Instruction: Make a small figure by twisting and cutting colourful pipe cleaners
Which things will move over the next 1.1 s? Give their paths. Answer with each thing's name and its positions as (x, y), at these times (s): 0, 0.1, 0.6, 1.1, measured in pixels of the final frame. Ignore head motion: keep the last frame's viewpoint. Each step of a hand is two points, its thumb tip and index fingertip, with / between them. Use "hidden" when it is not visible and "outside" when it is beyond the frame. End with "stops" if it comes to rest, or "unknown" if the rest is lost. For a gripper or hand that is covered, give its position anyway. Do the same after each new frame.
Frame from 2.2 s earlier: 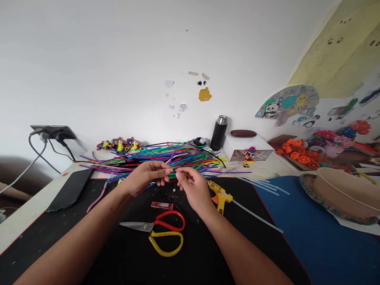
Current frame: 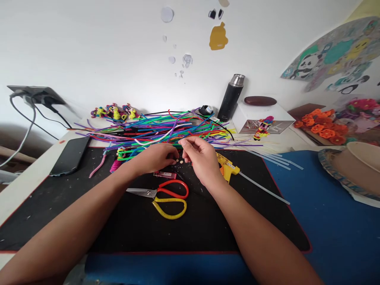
thin dark cord: (180, 143) (180, 143) (179, 144) (198, 132)
left hand: (174, 162)/(177, 161) (175, 162)/(177, 162) (177, 161)/(177, 163) (167, 138)/(165, 139)
right hand: (181, 139)/(180, 145) (180, 140)/(180, 145) (179, 141)/(179, 147) (200, 127)/(197, 133)

